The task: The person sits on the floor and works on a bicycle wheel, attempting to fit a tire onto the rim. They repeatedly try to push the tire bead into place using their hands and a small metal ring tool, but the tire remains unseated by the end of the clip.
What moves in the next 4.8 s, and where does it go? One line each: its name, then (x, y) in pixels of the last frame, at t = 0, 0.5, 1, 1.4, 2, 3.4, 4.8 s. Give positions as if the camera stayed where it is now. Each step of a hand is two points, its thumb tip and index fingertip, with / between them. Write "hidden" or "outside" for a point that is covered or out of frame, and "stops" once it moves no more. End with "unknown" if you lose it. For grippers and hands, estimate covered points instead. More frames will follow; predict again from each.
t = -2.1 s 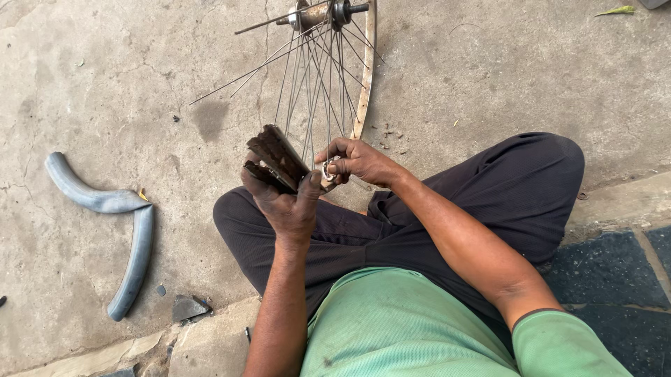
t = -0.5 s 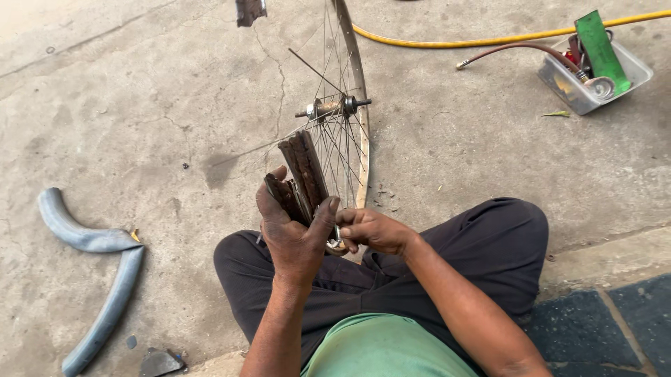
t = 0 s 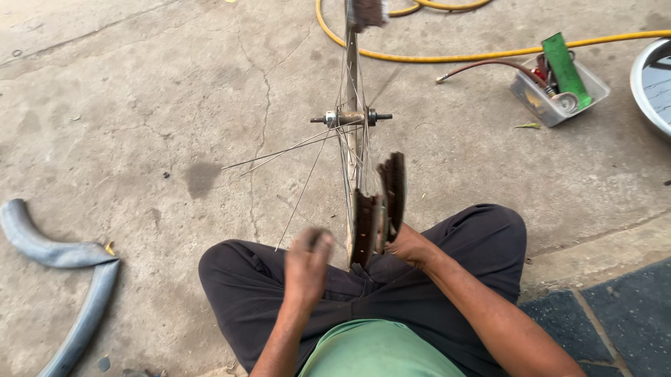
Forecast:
broken spoked bicycle wheel: (352, 124) (341, 130) (366, 122) (360, 123) (356, 125) (432, 130) (419, 116)
small metal ring tool: (344, 242) (360, 243) (375, 244) (391, 243) hidden (401, 229) hidden
left hand: (331, 234)/(334, 231) (362, 254)/(371, 253) (382, 253)/(381, 265) (401, 252)/(405, 257) (414, 240)/(416, 243) (418, 239)/(393, 245) (384, 197)/(391, 215)
right hand: (365, 243)/(361, 239) (359, 239)/(360, 240) (380, 240)/(383, 238) (406, 223)/(395, 221) (435, 207)/(417, 208) (404, 219)/(398, 236) (388, 183)/(386, 203)

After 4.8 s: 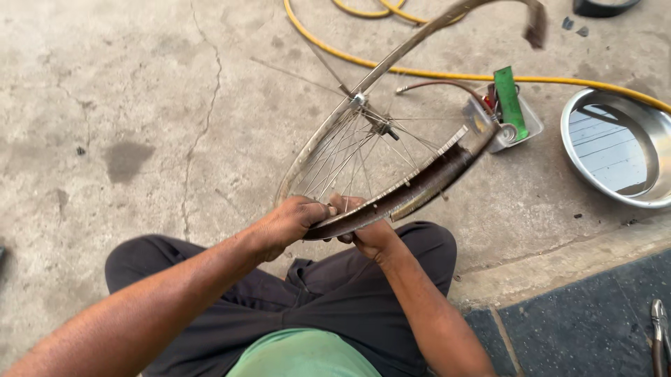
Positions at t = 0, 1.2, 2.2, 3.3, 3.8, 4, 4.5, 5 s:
broken spoked bicycle wheel: (375, 128) (382, 150) (325, 121) (300, 138) (300, 136) (296, 137) (297, 136) (301, 134)
small metal ring tool: hidden (315, 217) hidden (259, 227) (270, 222) (259, 233) (258, 231) (266, 232)
left hand: (330, 208)/(334, 228) (392, 236)/(397, 196) (303, 186)/(298, 177) (285, 211)/(275, 189) (285, 217)/(275, 196) (283, 218)/(273, 196) (285, 214)/(277, 192) (290, 215)/(281, 194)
right hand: (336, 193)/(331, 213) (358, 192)/(347, 185) (292, 194)/(275, 197) (259, 212)/(255, 223) (268, 213)/(252, 205) (261, 215)/(259, 228) (255, 219)/(255, 224) (264, 210)/(259, 225)

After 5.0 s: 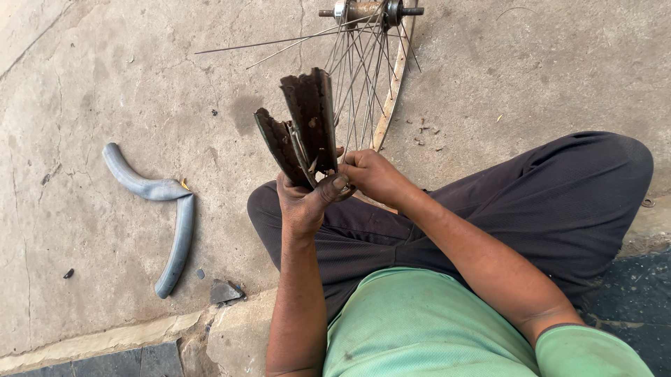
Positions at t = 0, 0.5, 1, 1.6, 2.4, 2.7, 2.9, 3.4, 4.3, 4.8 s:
broken spoked bicycle wheel: (349, 69) (354, 68) (356, 63) (354, 49) (275, 32) (275, 41) (283, 31) (302, 18) (317, 9) (323, 6)
small metal ring tool: (345, 186) hidden hidden (384, 138) hidden hidden hidden (512, 96) hidden hidden
left hand: (345, 183)/(334, 157) (349, 182)/(339, 158) (349, 177)/(343, 162) (358, 143)/(346, 141) (384, 35)/(379, 19) (392, 31)/(391, 22) (419, 20)/(411, 27) outside outside outside
right hand: (336, 166)/(338, 179) (336, 167)/(343, 175) (339, 167)/(343, 177) (385, 119)/(373, 123) (426, 103)/(426, 96) (432, 98)/(427, 96) (436, 101)/(452, 95) (487, 66)/(493, 71) (491, 51)/(493, 57) (506, 50)/(501, 64)

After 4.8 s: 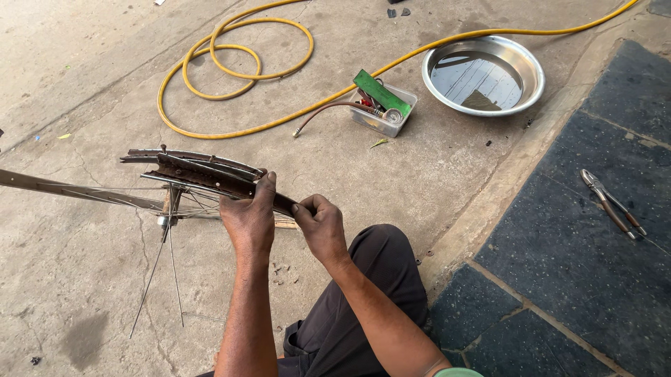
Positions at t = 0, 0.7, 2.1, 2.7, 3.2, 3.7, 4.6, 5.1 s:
broken spoked bicycle wheel: (172, 205) (172, 198) (176, 191) stops
left hand: (269, 176)/(267, 180) (276, 172)/(264, 179) (291, 166)/(277, 178) stops
right hand: (295, 207)/(297, 214) (297, 203)/(300, 213) (306, 203)/(311, 204) stops

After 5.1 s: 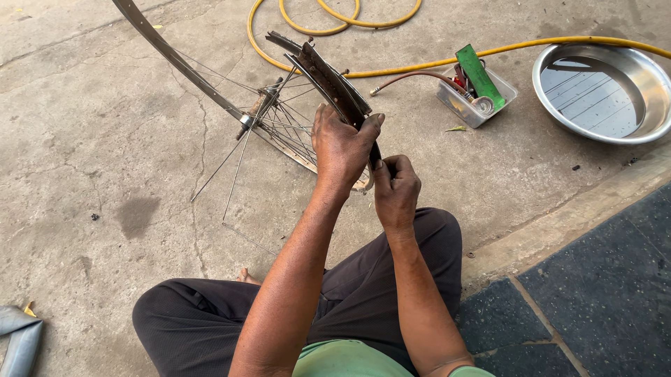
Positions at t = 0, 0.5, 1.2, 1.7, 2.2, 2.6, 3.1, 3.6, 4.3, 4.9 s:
right hand: (379, 159)/(381, 169) (379, 165)/(380, 162) (379, 163)/(380, 169) (380, 167)/(382, 167) (378, 169)/(376, 167) (379, 164)/(380, 169) (379, 168)/(376, 172) (377, 170)/(380, 171) (385, 166)/(384, 171) (370, 171)/(373, 170)

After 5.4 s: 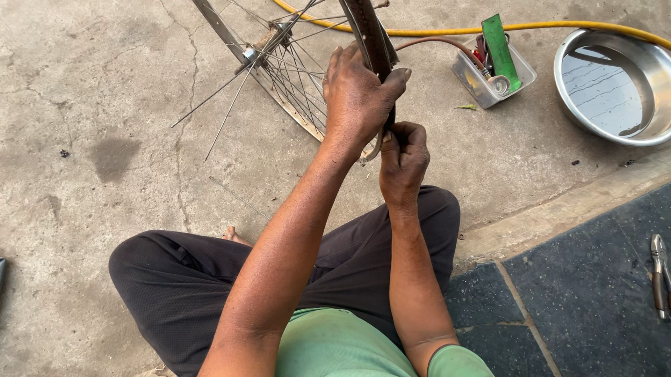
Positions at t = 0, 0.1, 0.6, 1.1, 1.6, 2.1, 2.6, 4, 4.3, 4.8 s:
broken spoked bicycle wheel: (268, 47) (269, 47) (274, 41) (274, 38) (276, 39) (273, 36) (261, 29) (260, 78) (264, 85) (258, 96)
left hand: (406, 77)/(386, 69) (406, 78)/(387, 70) (405, 77)/(387, 72) (407, 76)/(387, 70) (410, 79)/(389, 69) (405, 65)/(383, 64) (378, 15)/(360, 13) (283, 94)/(250, 51) (249, 72)/(208, 40) (217, 92)/(190, 73)
right hand: (390, 132)/(392, 131) (391, 133)/(393, 130) (386, 134)/(390, 132) (388, 133)/(392, 132) (389, 135)/(393, 133) (389, 133)/(395, 134) (334, 159)/(338, 163) (350, 144)/(357, 151) (329, 168)/(343, 176) (332, 157)/(332, 166)

